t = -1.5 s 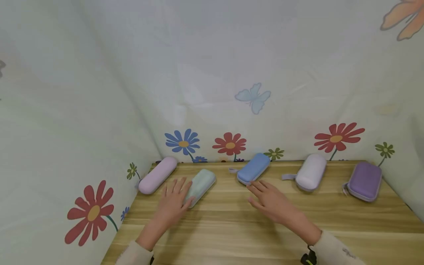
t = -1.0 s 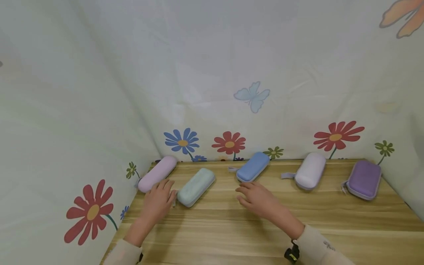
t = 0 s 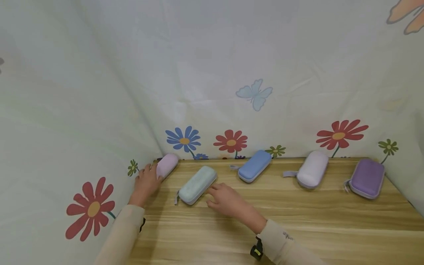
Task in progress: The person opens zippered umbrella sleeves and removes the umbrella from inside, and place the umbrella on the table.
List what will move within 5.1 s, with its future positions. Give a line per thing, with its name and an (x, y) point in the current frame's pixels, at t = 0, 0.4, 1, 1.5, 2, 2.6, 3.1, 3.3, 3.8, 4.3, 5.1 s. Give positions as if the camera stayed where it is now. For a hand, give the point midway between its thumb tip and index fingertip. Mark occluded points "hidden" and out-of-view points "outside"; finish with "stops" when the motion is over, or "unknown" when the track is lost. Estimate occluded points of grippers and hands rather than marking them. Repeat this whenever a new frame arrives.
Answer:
pink zippered umbrella case: (158, 172) (159, 171) (158, 171) (157, 179) (155, 189) (157, 218) (180, 210) (182, 204) (195, 204) (229, 204) (223, 204)
mint green zippered case: (198, 185) (198, 185) (198, 185) (198, 185) (198, 185) (197, 185) (202, 178) (203, 173) (203, 168) stops
left hand: (156, 168) (158, 167) (158, 168) (156, 176) (152, 187) (153, 217) (176, 207) (178, 202) (191, 202) (224, 198) (219, 195)
right hand: (202, 195) (198, 195) (192, 193) (194, 193) (196, 193) (204, 190) (217, 187) (223, 187) (232, 187) (248, 180) (249, 184)

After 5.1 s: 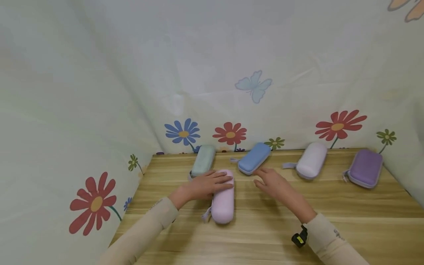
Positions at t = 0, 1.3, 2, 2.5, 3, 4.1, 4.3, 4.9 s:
pink zippered umbrella case: (223, 197) (236, 193) (235, 190) (236, 190) (235, 190) (239, 192) stops
left hand: (220, 188) (231, 196) (231, 189) unknown
right hand: (248, 177) (253, 196) (249, 194) (246, 190) (246, 190) (253, 194) (253, 194) (258, 187)

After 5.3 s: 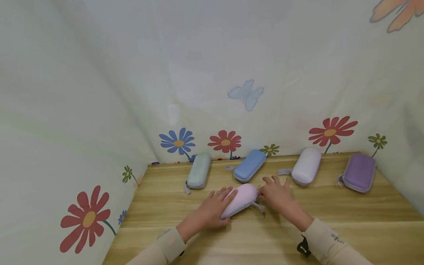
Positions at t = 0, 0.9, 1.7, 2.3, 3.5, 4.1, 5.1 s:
pink zippered umbrella case: (237, 202) (236, 202) (236, 210) (240, 208) (237, 201) (237, 201) (245, 210)
left hand: (229, 201) (229, 203) (223, 193) (238, 196) (230, 204) (232, 199) (231, 190)
right hand: (254, 195) (254, 189) (256, 212) (249, 204) (256, 194) (259, 193) (243, 196)

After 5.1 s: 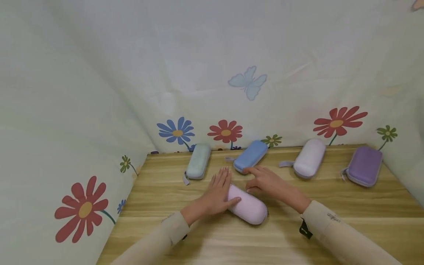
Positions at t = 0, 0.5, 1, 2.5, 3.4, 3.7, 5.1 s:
pink zippered umbrella case: (244, 203) (244, 202) (248, 201) (247, 198) (249, 208) (246, 208) (235, 201)
beige folded umbrella: hidden hidden hidden hidden (257, 203) (257, 203) (246, 195)
left hand: (231, 183) (226, 185) (238, 185) (234, 201) (228, 195) (229, 200) (218, 204)
right hand: (242, 189) (241, 189) (246, 185) (264, 162) (265, 164) (264, 167) (259, 171)

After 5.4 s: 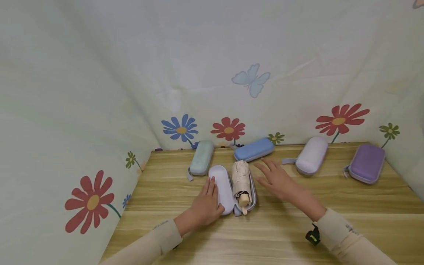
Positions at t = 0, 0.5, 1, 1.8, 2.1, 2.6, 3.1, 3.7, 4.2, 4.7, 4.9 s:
beige folded umbrella: (241, 183) (242, 181) (242, 182) (245, 180) (245, 180) (245, 179) (254, 171) (268, 177) (272, 191) (265, 197) (262, 198)
right hand: (251, 169) (237, 175) (233, 175) (240, 174) (238, 174) (239, 170) (247, 163) (261, 167) (264, 183) (258, 190) (254, 190)

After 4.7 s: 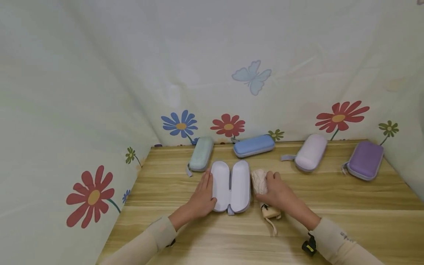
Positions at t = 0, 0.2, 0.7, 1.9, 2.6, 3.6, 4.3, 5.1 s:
pink zippered umbrella case: (230, 187) (225, 191) (216, 195) (219, 190) (224, 178) (161, 189) (145, 174) (153, 160)
beige folded umbrella: (264, 194) (261, 195) (249, 200) (247, 203) (238, 205) (169, 218) (170, 176) (177, 159)
left hand: (209, 183) (204, 185) (195, 188) (242, 194) (234, 201) (168, 212) (167, 172) (174, 154)
right hand: (257, 186) (253, 186) (242, 191) (270, 168) (272, 167) (268, 169) stops

